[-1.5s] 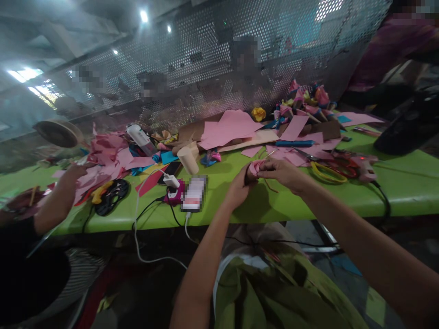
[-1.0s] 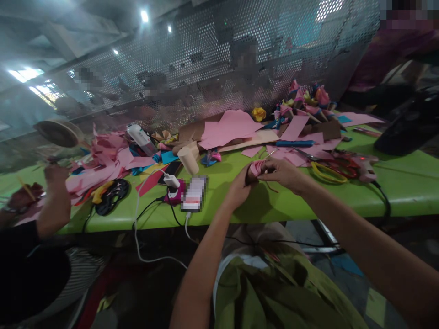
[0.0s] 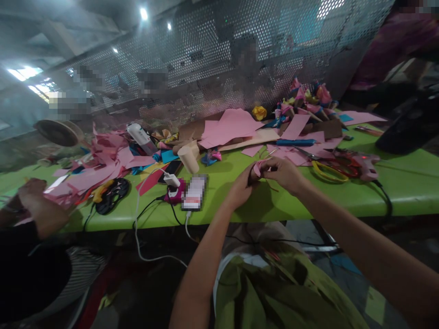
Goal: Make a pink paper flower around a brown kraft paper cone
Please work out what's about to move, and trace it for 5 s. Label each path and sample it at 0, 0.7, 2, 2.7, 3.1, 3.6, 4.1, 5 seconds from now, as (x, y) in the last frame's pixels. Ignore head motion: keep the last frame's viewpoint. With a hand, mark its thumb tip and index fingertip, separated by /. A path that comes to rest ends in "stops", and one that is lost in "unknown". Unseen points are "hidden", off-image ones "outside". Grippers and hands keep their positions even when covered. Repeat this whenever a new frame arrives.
pink paper flower on brown cone: (255, 171) (255, 170) (255, 170) (253, 169) (250, 168) (244, 170) (240, 171) (248, 168)
left hand: (259, 185)/(260, 162) (259, 183)/(257, 162) (259, 182)/(255, 162) (259, 181)/(253, 160) (258, 179)/(249, 161) (257, 178)/(245, 165) (257, 178)/(248, 171) (259, 180)/(250, 175)
right hand: (258, 175)/(259, 175) (257, 176)/(258, 174) (256, 179)/(260, 178) (256, 179)/(258, 174) (259, 172)/(260, 168) (265, 169)/(267, 172) (275, 178)/(277, 183) (261, 174)/(255, 174)

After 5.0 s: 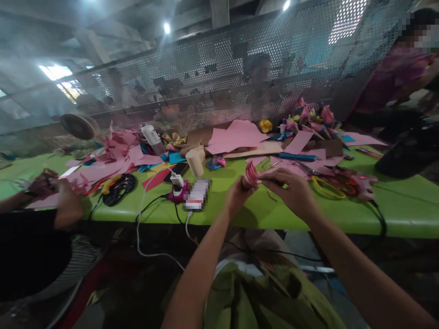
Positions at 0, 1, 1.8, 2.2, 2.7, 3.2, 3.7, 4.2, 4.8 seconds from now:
pink paper flower on brown cone: (251, 175) (258, 177) stops
left hand: (260, 188)/(252, 182) (263, 192)/(254, 188) (262, 192)/(256, 186) (262, 193)/(258, 183) (259, 185)/(258, 178) (260, 185)/(262, 183) (259, 185)/(262, 183) (255, 183)/(259, 180) (259, 184)/(259, 178)
right hand: (263, 182)/(257, 181) (257, 183)/(258, 187) (262, 186)/(259, 186) (262, 186)/(261, 187) (260, 186)/(259, 189) (264, 179)/(257, 177) (263, 180)/(259, 182) (264, 179)/(262, 177) (259, 188)/(257, 190)

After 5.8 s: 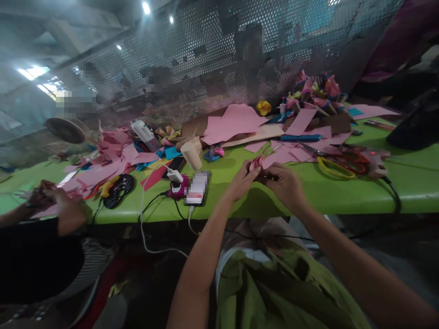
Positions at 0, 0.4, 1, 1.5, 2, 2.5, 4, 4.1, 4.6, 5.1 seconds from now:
pink paper flower on brown cone: (256, 167) (256, 166) (255, 165) (257, 166) (258, 166) (260, 167) (253, 170) (254, 171) (251, 174) (250, 176)
pink hot glue gun: (374, 160) (374, 160) (374, 160) (374, 160) (374, 160) (374, 160) (384, 144) (383, 148) (342, 164) (304, 180)
left hand: (259, 168)/(260, 165) (259, 167)/(261, 162) (260, 166)/(261, 161) (262, 169)/(264, 159) (262, 170)/(265, 162) (262, 173)/(266, 164) (256, 175)/(259, 166) (256, 176)/(259, 166) (253, 180)/(256, 170) (254, 180)/(255, 172)
right hand: (257, 175)/(256, 179) (260, 178)/(256, 179) (263, 177)/(259, 179) (264, 176)/(260, 176) (266, 182)/(258, 179) (270, 183)/(262, 179) (365, 158)/(394, 152) (369, 161)/(395, 153) unknown

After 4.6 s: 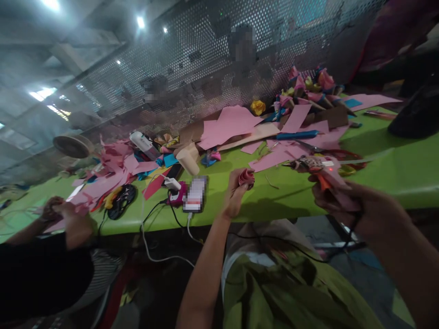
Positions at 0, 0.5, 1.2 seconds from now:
pink hot glue gun: (338, 162) (299, 181) (290, 181)

